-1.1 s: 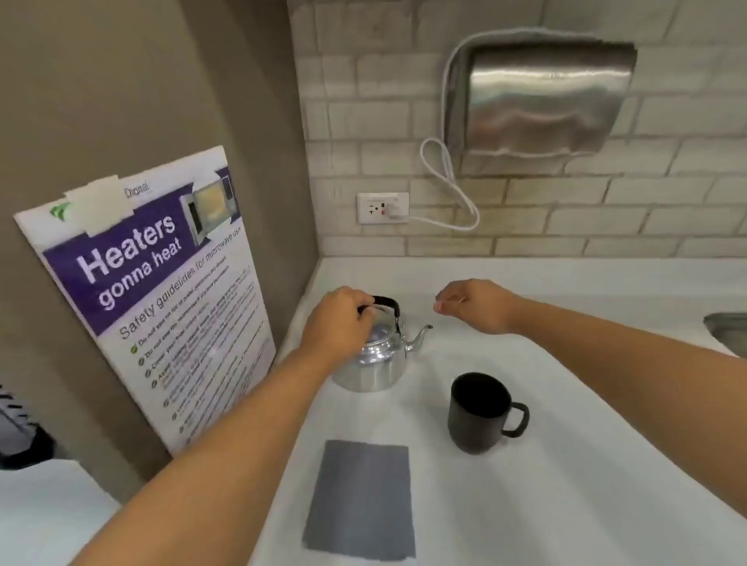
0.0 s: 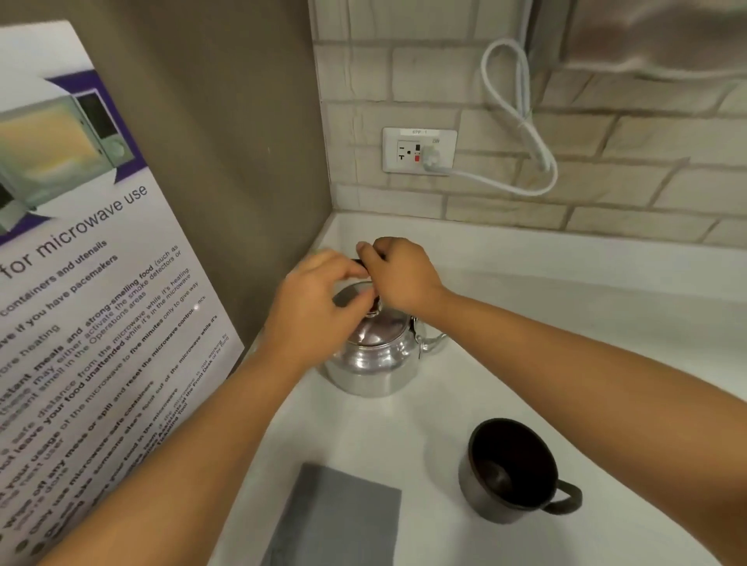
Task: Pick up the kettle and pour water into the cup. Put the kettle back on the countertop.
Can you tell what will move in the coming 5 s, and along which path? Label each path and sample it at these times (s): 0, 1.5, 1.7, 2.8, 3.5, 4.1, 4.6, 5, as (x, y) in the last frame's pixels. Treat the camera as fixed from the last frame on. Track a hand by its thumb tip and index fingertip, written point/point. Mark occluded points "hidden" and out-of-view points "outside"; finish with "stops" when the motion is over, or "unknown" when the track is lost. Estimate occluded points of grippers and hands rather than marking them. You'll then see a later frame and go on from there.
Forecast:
silver kettle with black handle: (372, 345) (363, 467) (373, 463) (348, 441) (351, 427) (378, 442) (380, 395) (364, 354)
left hand: (365, 287)/(367, 279) (374, 281)/(355, 335) (398, 277)/(376, 327) (434, 238)/(393, 281) (445, 237)/(404, 275) (405, 271)/(373, 319) (329, 232)/(310, 259) (329, 241)/(320, 272)
right hand: (361, 242)/(379, 273) (567, 450)/(557, 497) (564, 445)/(556, 494) (563, 446)/(565, 498) (563, 445)/(565, 496) (563, 443)/(570, 501) (568, 407)/(572, 442) (416, 240)/(423, 254)

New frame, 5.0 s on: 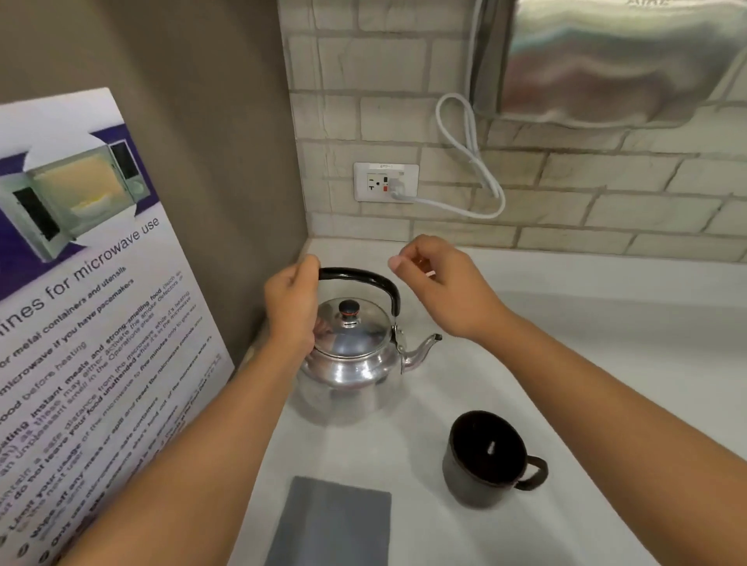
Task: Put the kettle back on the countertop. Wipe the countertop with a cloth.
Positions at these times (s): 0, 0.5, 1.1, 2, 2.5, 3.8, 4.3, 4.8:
silver kettle with black handle: (351, 362) (349, 347) stops
gray cloth: (333, 528) (333, 528) (333, 528) (333, 528) (364, 436) (588, 518) (562, 411) (573, 489)
left hand: (313, 263)/(308, 290) (319, 270)/(313, 290) (319, 273)/(325, 275) (348, 477)/(351, 467) (400, 463)/(385, 419) (416, 534)/(424, 499) (412, 517)/(398, 469) (409, 516)/(397, 470)
right hand: (393, 258)/(399, 270) (363, 285)/(368, 283) (367, 275)/(378, 281) (445, 333)/(445, 310) outside/(558, 520) (589, 547)/(584, 486) (549, 426)/(548, 390) (573, 523)/(557, 463)

